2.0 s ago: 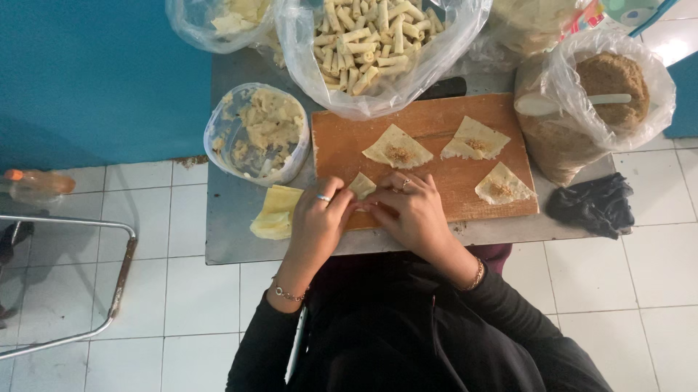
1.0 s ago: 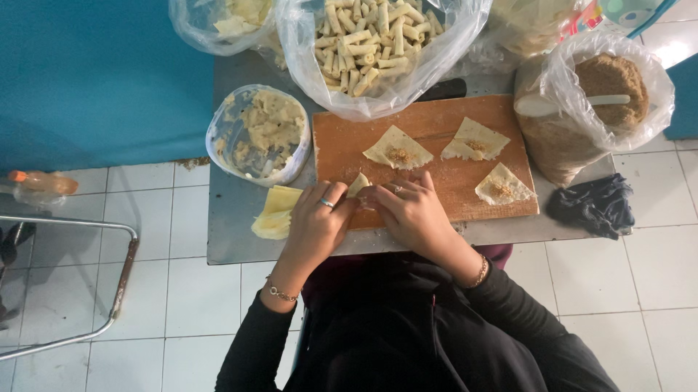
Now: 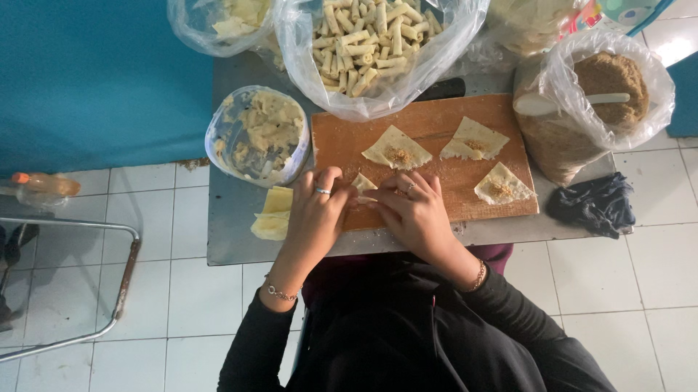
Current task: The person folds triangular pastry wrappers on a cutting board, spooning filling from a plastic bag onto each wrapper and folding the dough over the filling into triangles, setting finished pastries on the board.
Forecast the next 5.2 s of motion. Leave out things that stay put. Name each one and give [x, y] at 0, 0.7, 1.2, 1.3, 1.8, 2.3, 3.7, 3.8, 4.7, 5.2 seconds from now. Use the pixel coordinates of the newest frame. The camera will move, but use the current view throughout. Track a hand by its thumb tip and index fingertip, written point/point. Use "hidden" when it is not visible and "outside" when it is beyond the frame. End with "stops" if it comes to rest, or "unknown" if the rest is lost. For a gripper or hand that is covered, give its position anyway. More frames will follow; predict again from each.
filled pastry wrapper: [363, 187] [362, 186] [361, 187] [360, 186] [358, 181] [357, 173] hidden hidden hidden hidden
left hand: [351, 203]/[351, 195] [354, 194]/[349, 191] [349, 198]/[352, 192] [349, 197]/[351, 191] [343, 199]/[353, 185] [342, 192]/[355, 170] [359, 147]/[358, 145] [360, 148]/[360, 148] [384, 153]/[396, 123] [388, 157]/[398, 139]
right hand: [373, 207]/[367, 193] [372, 207]/[365, 201] [367, 201]/[370, 191] [366, 202]/[366, 191] [373, 195]/[363, 181] [375, 194]/[359, 176] [420, 154]/[426, 148] [420, 153]/[424, 149] [407, 148]/[416, 115] [403, 148]/[408, 115]

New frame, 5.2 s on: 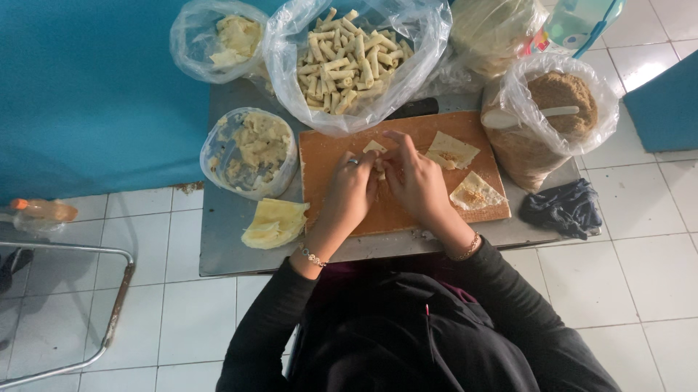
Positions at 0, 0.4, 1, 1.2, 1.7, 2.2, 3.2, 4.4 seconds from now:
filled pastry wrapper: [377, 158] [377, 162] [377, 158] [377, 155] [376, 155] [377, 155] [377, 154] [370, 145]
left hand: [373, 172]/[382, 155] [364, 176]/[382, 157] [372, 163]/[372, 161] [375, 161]/[371, 159] [368, 164]/[370, 160] [374, 166]/[369, 161] [369, 161]/[369, 162] [365, 149]/[359, 136]
right hand: [386, 163]/[389, 132] [390, 174]/[381, 132] [385, 170]/[376, 146] [385, 165]/[380, 154] [385, 159]/[382, 155] [390, 170]/[383, 155] [385, 160]/[382, 151] [393, 168]/[377, 148]

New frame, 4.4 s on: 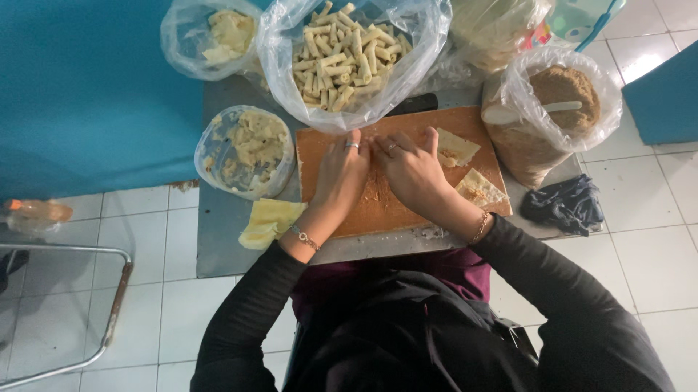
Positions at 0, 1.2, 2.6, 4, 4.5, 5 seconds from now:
filled pastry wrapper: [369, 142] [358, 159] hidden hidden hidden hidden
left hand: [364, 146]/[356, 133] [345, 178]/[342, 157] [472, 197]/[467, 195] [462, 201]/[455, 199] [464, 193]/[462, 183] [454, 194]/[456, 188]
right hand: [392, 164]/[375, 144] [370, 165]/[371, 151] [486, 198]/[495, 197] [483, 194]/[487, 187] [476, 197]/[477, 189] [476, 201]/[478, 189]

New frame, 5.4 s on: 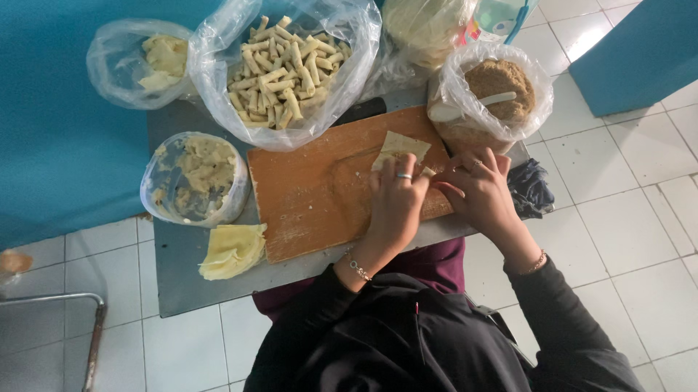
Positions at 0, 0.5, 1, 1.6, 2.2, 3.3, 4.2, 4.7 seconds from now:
filled pastry wrapper: [430, 175] [427, 173] [426, 167] [431, 157] [339, 153] hidden hidden hidden
left hand: [423, 186]/[426, 176] [416, 190]/[418, 186] [414, 189]/[412, 190] [374, 206]/[382, 182] [370, 217]/[368, 205] [377, 159]/[379, 138] [391, 145]/[391, 129] [403, 156]/[406, 135]
right hand: [437, 187]/[437, 177] [437, 188]/[435, 180] [445, 191]/[426, 166] [431, 173]/[427, 159] [358, 155]/[353, 143] [422, 147]/[434, 139] [403, 156]/[416, 126] [415, 152]/[426, 120]

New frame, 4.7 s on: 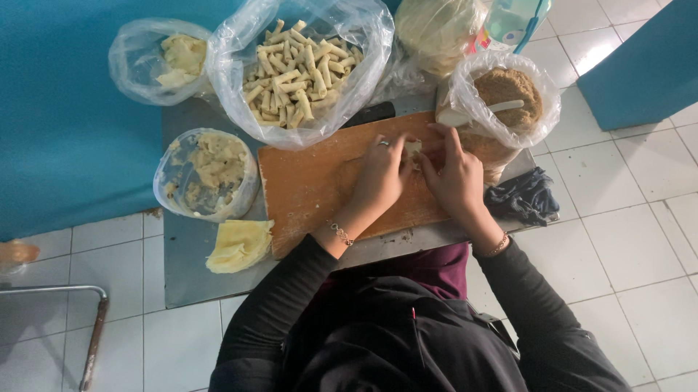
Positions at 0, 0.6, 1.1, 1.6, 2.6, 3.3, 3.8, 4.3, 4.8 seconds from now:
filled pastry wrapper: [412, 151] [410, 153] [409, 150] [410, 151] [406, 148] [405, 146] [409, 148] [404, 143] [402, 139]
left hand: [409, 161]/[413, 140] [408, 168]/[411, 161] [396, 169]/[412, 152] [412, 170]/[409, 161] [397, 163]/[400, 160] [402, 157]/[396, 154] [396, 168]/[395, 167] [392, 162]/[391, 165] [393, 156]/[393, 152]
right hand: [422, 157]/[433, 126] [426, 152]/[438, 124] [420, 161]/[421, 128] [422, 174]/[416, 133] [420, 154]/[417, 147] [416, 158]/[412, 147] [417, 165]/[412, 151] [417, 157]/[411, 148] [416, 157]/[403, 139]

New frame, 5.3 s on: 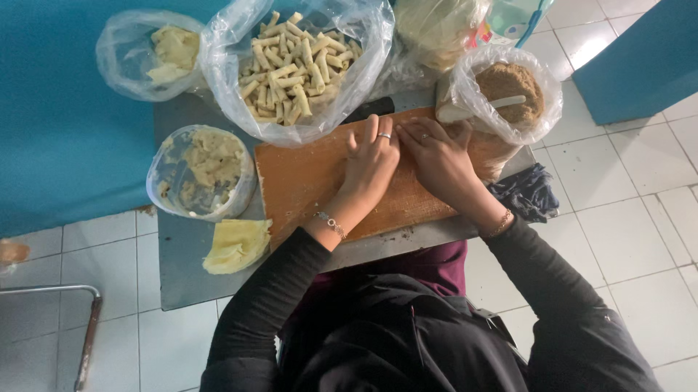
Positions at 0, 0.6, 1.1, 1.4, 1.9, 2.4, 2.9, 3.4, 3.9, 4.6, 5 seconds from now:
filled pastry wrapper: [397, 130] [390, 128] [355, 191] [323, 97] hidden hidden hidden hidden hidden hidden hidden
thin bunch of plain yellow wrappers: hidden hidden [252, 231] [253, 232] [248, 232] [284, 232] [374, 225] [401, 220] [418, 207] [425, 199] [433, 195]
left hand: [388, 151]/[389, 138] [273, 223]/[271, 206] [251, 238]/[226, 222] [252, 237]/[237, 225] [233, 243]/[220, 236] [303, 224]/[284, 210] [380, 232]/[378, 220] [391, 232]/[398, 224] [399, 214]/[404, 190] [413, 205]/[409, 186] [414, 213]/[417, 199]
right hand: [420, 153]/[401, 128] [399, 135]/[393, 117] [364, 181]/[355, 173] [330, 156]/[314, 98] [302, 218]/[286, 193] [301, 221]/[296, 210] [388, 213]/[380, 204] [406, 212]/[403, 198] [434, 198]/[429, 186] [444, 188]/[441, 177] [438, 188]/[441, 177]

